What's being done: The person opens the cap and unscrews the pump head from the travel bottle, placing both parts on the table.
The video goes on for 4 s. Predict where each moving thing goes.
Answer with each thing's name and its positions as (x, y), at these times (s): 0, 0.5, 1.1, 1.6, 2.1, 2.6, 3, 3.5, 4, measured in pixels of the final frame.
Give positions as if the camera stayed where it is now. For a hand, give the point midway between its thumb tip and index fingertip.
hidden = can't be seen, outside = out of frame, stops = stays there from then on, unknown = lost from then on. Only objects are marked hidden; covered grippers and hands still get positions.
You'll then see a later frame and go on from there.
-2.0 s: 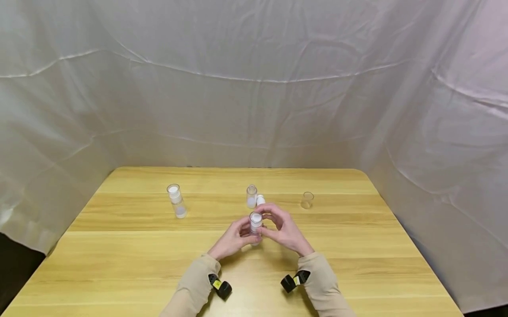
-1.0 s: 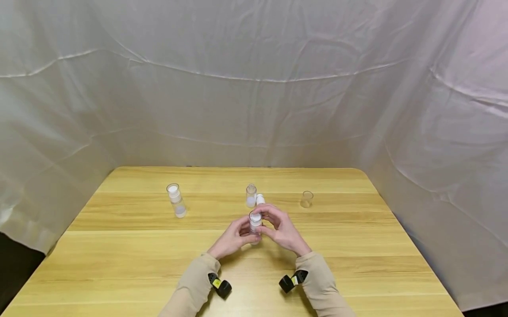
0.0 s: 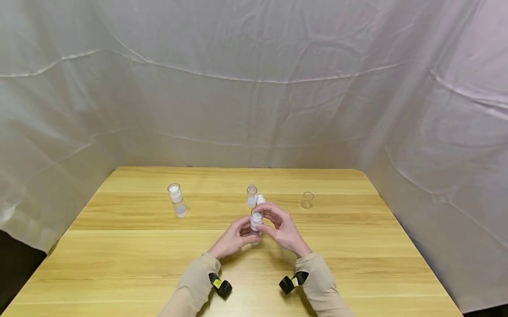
clear plastic cap: (256, 217) (261, 207) (269, 202) (286, 197) (304, 197) (309, 204) (311, 209) (311, 213) (311, 215)
right hand: (257, 220) (261, 215) (270, 207) (285, 200) (302, 199) (311, 204) (313, 207) (312, 210) (312, 212)

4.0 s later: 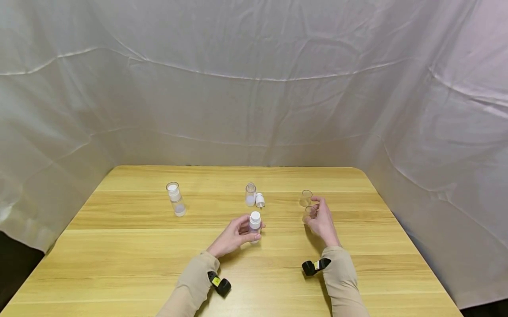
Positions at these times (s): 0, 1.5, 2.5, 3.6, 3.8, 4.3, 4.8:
right hand: (311, 210) (253, 218) stops

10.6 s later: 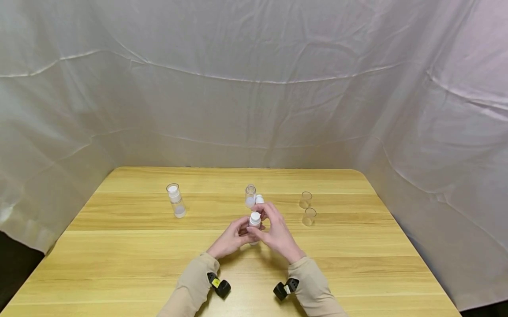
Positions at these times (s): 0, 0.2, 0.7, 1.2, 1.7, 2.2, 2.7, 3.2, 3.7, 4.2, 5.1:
clear travel bottle: (254, 235) (254, 235) (254, 235) (254, 235) (254, 233) (255, 232) (255, 232) (255, 232) (255, 232) (253, 222) (251, 211)
white pump head: (255, 219) (255, 219) (255, 220) (255, 219) (259, 211) (266, 205) (271, 211) (270, 217) stops
left hand: (261, 229) (262, 229) (261, 229) (262, 229) (262, 230) (262, 231) (262, 230) (262, 230) (262, 229) (258, 219) (252, 206)
right hand: (252, 220) (252, 221) (251, 220) (252, 219) (258, 212) (266, 203) (273, 211) (272, 215) (273, 213) stops

